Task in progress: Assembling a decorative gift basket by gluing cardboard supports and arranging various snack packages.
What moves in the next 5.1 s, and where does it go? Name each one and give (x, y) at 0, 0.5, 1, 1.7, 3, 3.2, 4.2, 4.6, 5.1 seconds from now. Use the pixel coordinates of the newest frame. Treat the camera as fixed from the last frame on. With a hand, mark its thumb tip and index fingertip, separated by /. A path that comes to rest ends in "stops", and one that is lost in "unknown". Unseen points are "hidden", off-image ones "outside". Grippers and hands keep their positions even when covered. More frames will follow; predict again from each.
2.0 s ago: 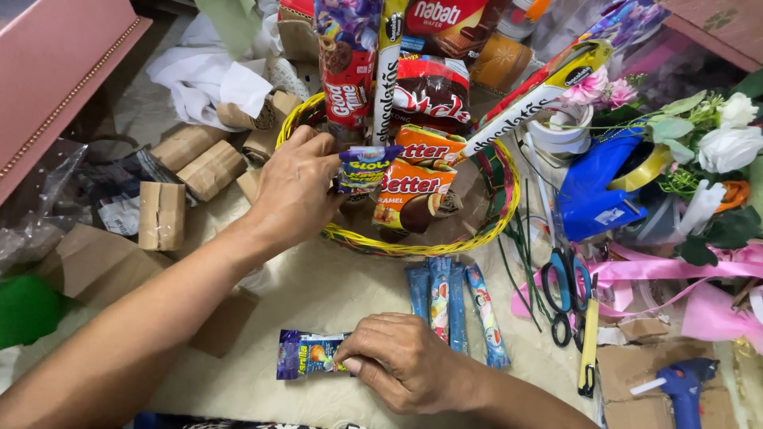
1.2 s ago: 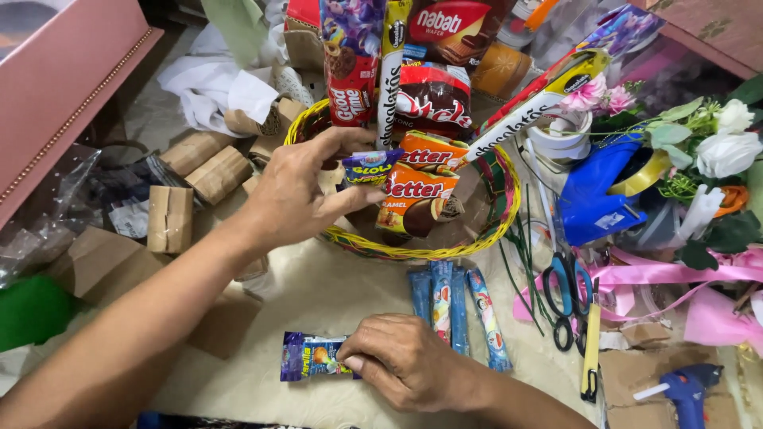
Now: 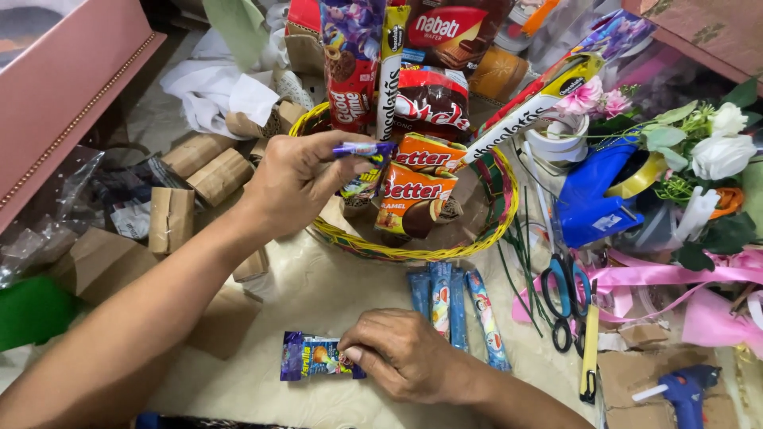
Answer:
purple Glow vanilla snack packet: (364, 170) (356, 153) (362, 162) (360, 168) stops
purple Glow vanilla snack packet: (322, 356) (322, 356) (322, 356) (321, 360) (403, 272) (398, 264) (478, 191) (506, 176) (512, 180)
left hand: (361, 160)/(373, 153) (358, 138)/(368, 135) (370, 193)/(371, 159) (362, 161)/(373, 156) (403, 303)/(425, 245) (403, 289)/(410, 250) (404, 301)/(418, 260) stops
right hand: (347, 348)/(342, 350) (348, 347)/(345, 349) (349, 342)/(345, 347) (329, 375)/(336, 313) (428, 286)/(397, 264) (428, 270)/(398, 261) (484, 184)/(484, 174) (528, 163)/(521, 152) (526, 169)/(520, 165)

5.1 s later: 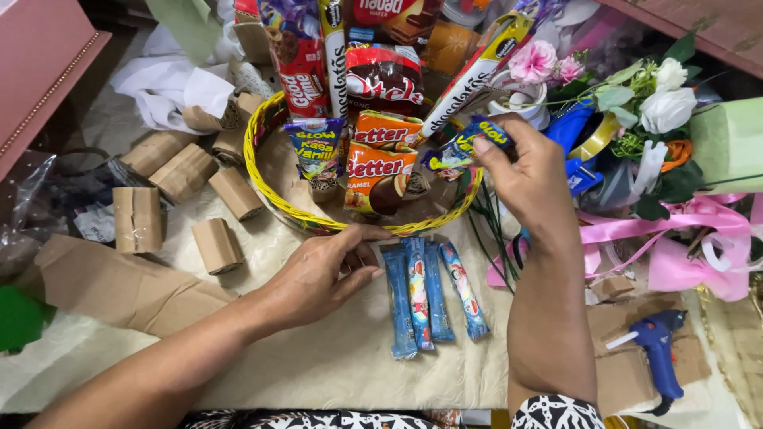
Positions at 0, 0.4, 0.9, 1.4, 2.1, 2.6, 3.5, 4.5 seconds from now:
purple Glow vanilla snack packet: (467, 147) (393, 261) (385, 272) (381, 269) (371, 266) (370, 266) (377, 265) (392, 263)
left hand: (376, 270)/(386, 233) (387, 283)/(395, 252) (376, 289)/(380, 272) (378, 286)/(368, 285) (368, 280)/(369, 276) (368, 282)/(362, 277) (371, 283)/(370, 275) (522, 262)/(528, 279)
right hand: (480, 135)/(476, 133) (390, 256)/(385, 240) (509, 224)/(510, 225) (508, 217)/(497, 223) (739, 213)/(740, 195) (740, 265)/(743, 240) (709, 251)/(717, 255) (727, 238)/(720, 237)

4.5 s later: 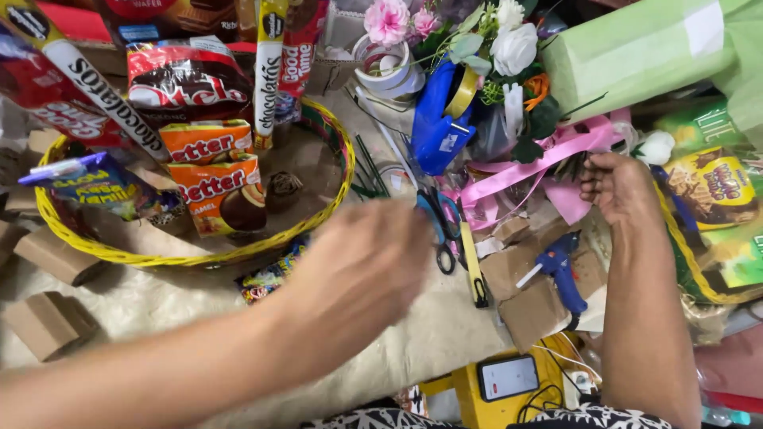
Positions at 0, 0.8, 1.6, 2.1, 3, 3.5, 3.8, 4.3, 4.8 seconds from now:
thin green floral stem: hidden hidden (569, 225) (447, 194) (325, 168) (290, 178) (147, 207) (141, 222) (124, 230)
left hand: (386, 250)/(396, 265) (559, 178)/(572, 178) (535, 170)/(547, 159) (448, 207)/(452, 192) (98, 284)/(131, 266) (104, 257)/(109, 256) (111, 257)/(117, 243) (159, 245)/(156, 236) (158, 243)/(154, 240)
right hand: (593, 160)/(587, 161) (592, 155)/(588, 160) (543, 275)/(527, 285) (427, 258)/(407, 267) (326, 162)/(323, 166) (289, 168)/(289, 174) (140, 220)/(138, 224) (115, 234)/(115, 238) (114, 242)/(104, 242)

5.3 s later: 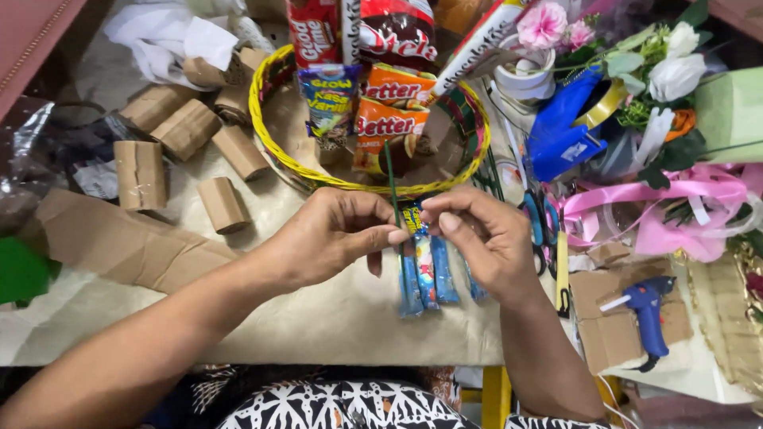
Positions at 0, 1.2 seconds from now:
thin green floral stem: (392, 197) (469, 249)
left hand: (404, 240)/(408, 239) (434, 295)/(412, 263)
right hand: (443, 214)/(427, 207) (453, 272)/(450, 267)

